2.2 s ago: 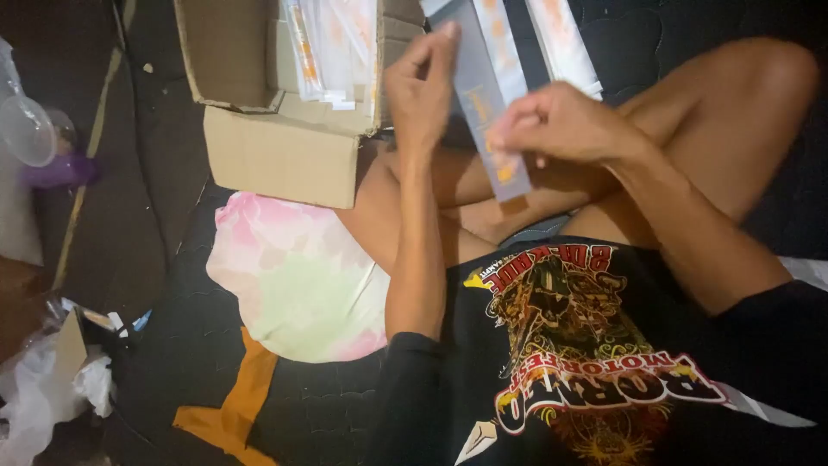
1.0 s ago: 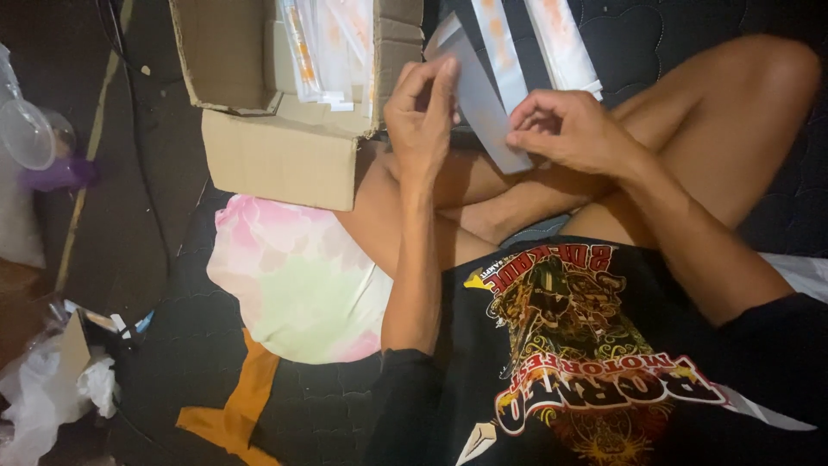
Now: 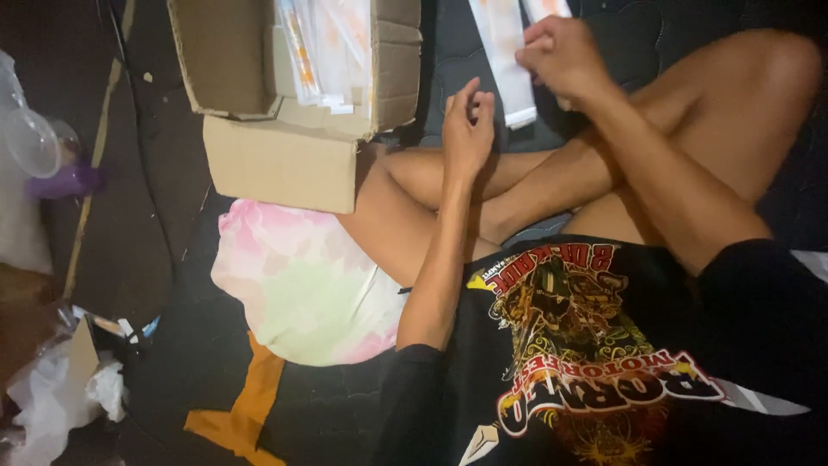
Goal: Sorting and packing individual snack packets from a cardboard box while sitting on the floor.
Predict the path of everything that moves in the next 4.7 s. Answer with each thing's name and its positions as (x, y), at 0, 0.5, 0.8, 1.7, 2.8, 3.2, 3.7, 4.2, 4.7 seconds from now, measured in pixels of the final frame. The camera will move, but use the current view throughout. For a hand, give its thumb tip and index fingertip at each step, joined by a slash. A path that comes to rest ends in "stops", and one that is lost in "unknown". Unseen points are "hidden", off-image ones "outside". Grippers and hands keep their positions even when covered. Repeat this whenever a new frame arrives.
translucent plastic packet with orange print: hidden hidden hidden (383, 46) (414, 30) (512, 65) (515, 68) (517, 73) (538, 66)
open cardboard box: (295, 78) (295, 78) (295, 78) (298, 77) (314, 78) stops
left hand: (489, 100)/(478, 83) (501, 87)/(487, 73) (502, 87)/(490, 71) (395, 90)/(371, 87) (416, 81)/(425, 78) (475, 123)/(482, 119) (439, 111)/(439, 109) (435, 104)/(439, 105) (463, 101)/(467, 97)
right hand: (523, 59)/(524, 44) (524, 71)/(523, 59) (525, 70)/(522, 67) (409, 83)/(419, 1) (461, 39)/(434, 34) (543, 21)/(528, 13) (580, 31)/(568, 29) (584, 34)/(570, 30) (510, 86)/(501, 104)

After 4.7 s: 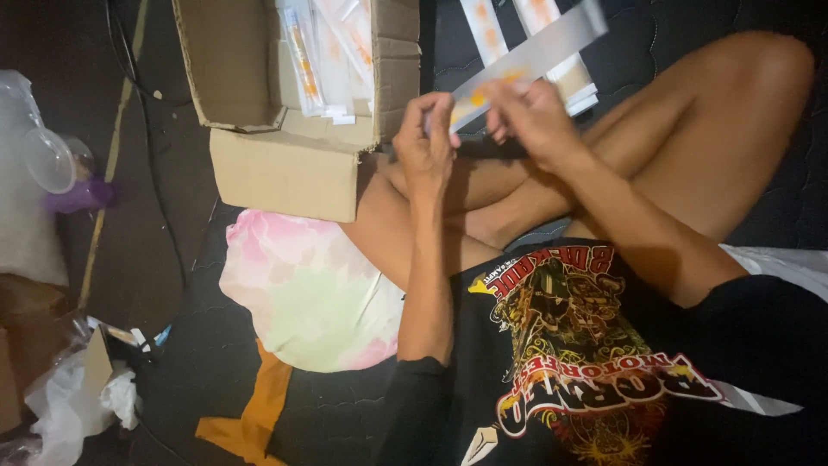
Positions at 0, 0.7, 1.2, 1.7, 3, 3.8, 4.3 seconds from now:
translucent plastic packet with orange print: (517, 70) (505, 81) (512, 97) (515, 93) (522, 97) (517, 91) (525, 107)
left hand: (446, 106)/(450, 102) (428, 122)/(434, 116) (498, 107)/(508, 107) (426, 138)/(437, 138) (430, 145)/(439, 143) (444, 155)/(437, 132) (506, 128)/(518, 118)
right hand: (492, 90)/(484, 108) (559, 38)/(550, 39) (538, 68)/(531, 60) (578, 52)/(569, 52) (541, 86)/(540, 85) (586, 57)/(595, 31) (539, 91)/(541, 79)

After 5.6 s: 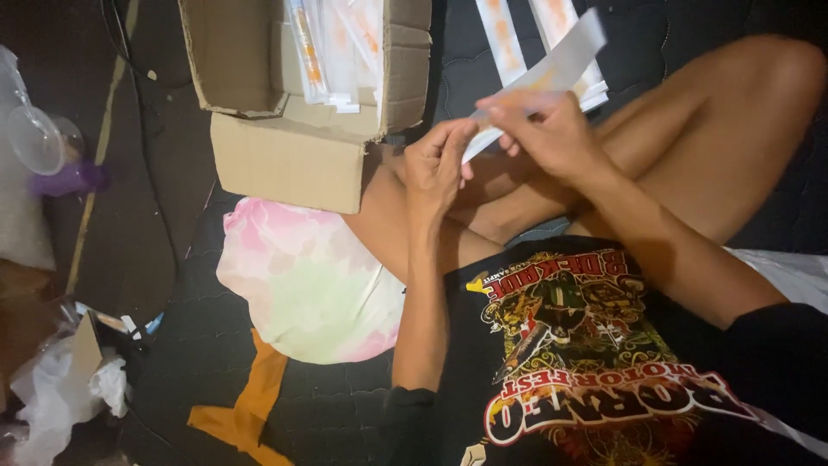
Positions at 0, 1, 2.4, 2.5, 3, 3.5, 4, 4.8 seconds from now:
translucent plastic packet with orange print: (533, 88) (516, 97) (506, 81) (504, 100) (523, 125) (501, 112) (484, 108) (528, 73)
left hand: (464, 128)/(479, 123) (509, 125)/(505, 116) (425, 111)/(425, 110) (439, 107)/(439, 98) (502, 103)/(504, 84) (472, 76)/(473, 73) (447, 62)/(446, 58) (466, 119)/(433, 83)
right hand: (492, 110)/(483, 104) (532, 92)/(522, 96) (585, 57)/(585, 55) (577, 73)/(594, 22) (522, 106)/(512, 92) (517, 119)/(507, 101) (527, 168)/(519, 152) (600, 50)/(589, 39)

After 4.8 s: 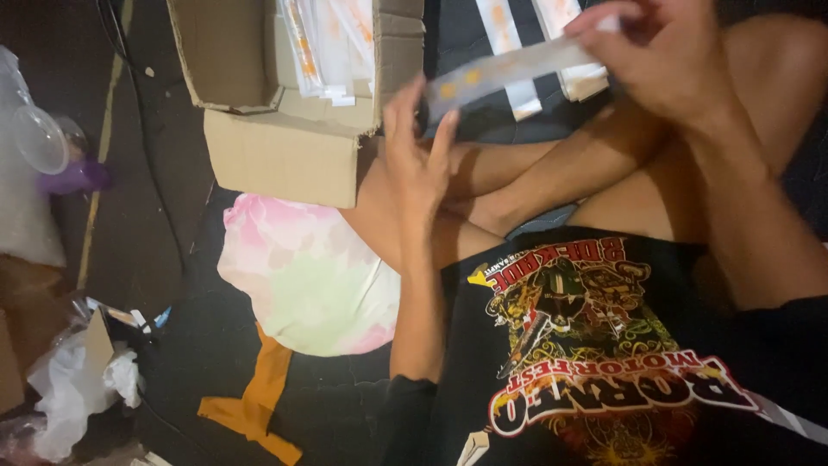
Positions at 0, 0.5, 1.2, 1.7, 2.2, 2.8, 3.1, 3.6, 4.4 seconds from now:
translucent plastic packet with orange print: (517, 67) (519, 85) (518, 55) (515, 47) (515, 36) (508, 27) (509, 36) (508, 28) (509, 5)
left hand: (456, 116)/(423, 80) (498, 105)/(500, 92) (479, 69)/(471, 56) (524, 62)/(527, 44) (523, 108)/(506, 62) (514, 76)/(512, 61) (492, 68)/(479, 53) (510, 55)/(491, 39) (530, 27)/(493, 18)
right hand: (589, 42)/(577, 30) (546, 91)/(538, 35) (541, 63)/(537, 52) (565, 54)/(542, 56) (551, 38)/(537, 26) (529, 43)/(525, 26) (532, 40)/(529, 34) (541, 39)/(532, 29) (556, 40)/outside

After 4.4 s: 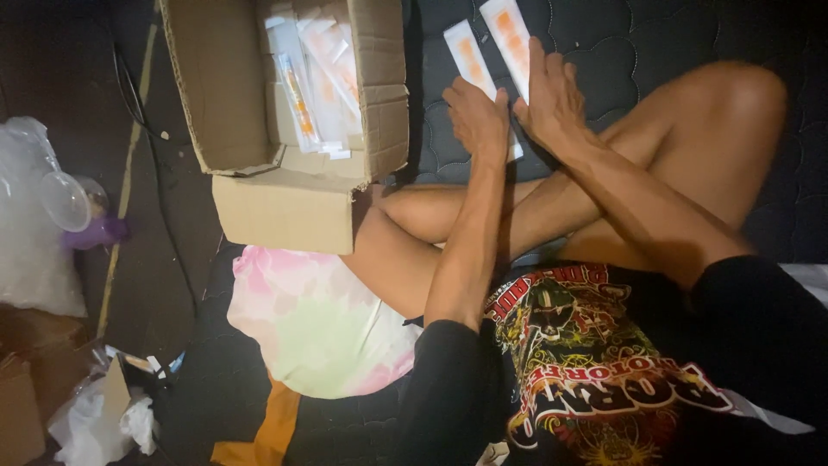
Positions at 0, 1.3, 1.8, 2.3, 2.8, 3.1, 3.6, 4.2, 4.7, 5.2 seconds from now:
translucent plastic packet with orange print: hidden (370, 86) (418, 131) (494, 106) (492, 112) (491, 113) (489, 112) (486, 112) (499, 120) (493, 112)
left hand: (500, 93)/(467, 87) (357, 126)/(364, 138) (414, 169)/(424, 158) (435, 152)/(431, 146) (427, 150)/(428, 145) (420, 151)/(424, 146) (419, 153)/(423, 147) (416, 154)/(423, 153) (495, 125)/(501, 123) (424, 156)/(432, 153)
right hand: (524, 103)/(535, 38) (377, 132)/(391, 68) (451, 90)/(406, 106) (531, 87)/(533, 82) (540, 89)/(545, 73) (546, 75)/(543, 74) (548, 70)/(544, 74) (545, 69)/(540, 73) (515, 106)/(507, 100) (565, 58)/(559, 50)

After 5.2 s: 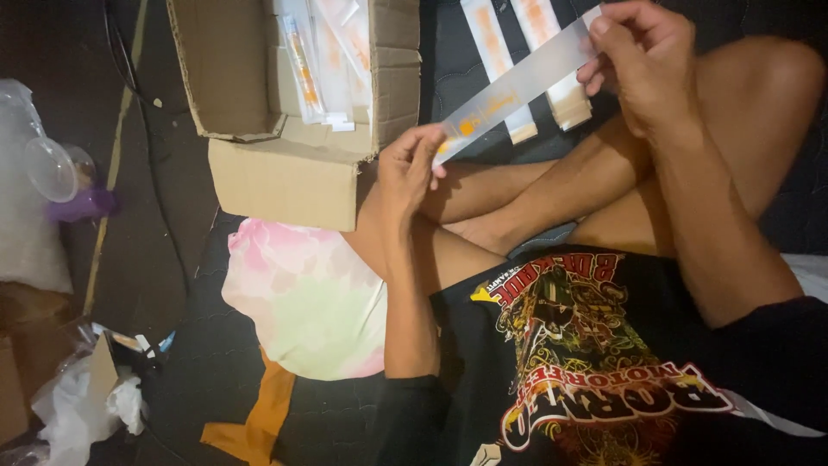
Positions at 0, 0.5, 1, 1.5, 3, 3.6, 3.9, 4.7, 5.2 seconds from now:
translucent plastic packet with orange print: (515, 88) (527, 71) (514, 87) (515, 73) (529, 90) (532, 78) (522, 68) (507, 107) (512, 111)
left hand: (437, 135)/(445, 131) (458, 112)/(468, 104) (439, 137)/(446, 132) (447, 145)/(454, 128) (492, 177)/(498, 172) (509, 130)/(512, 133) (483, 121)/(485, 111) (460, 145)/(464, 144) (481, 134)/(482, 127)
right hand: (600, 29)/(594, 19) (481, 122)/(485, 131) (552, 61)/(536, 62) (572, 43)/(558, 47) (542, 11)/(544, 25) (551, 13)/(550, 20) (590, 17)/(569, 26) (568, 53)/(541, 58) (543, 83)/(530, 88)

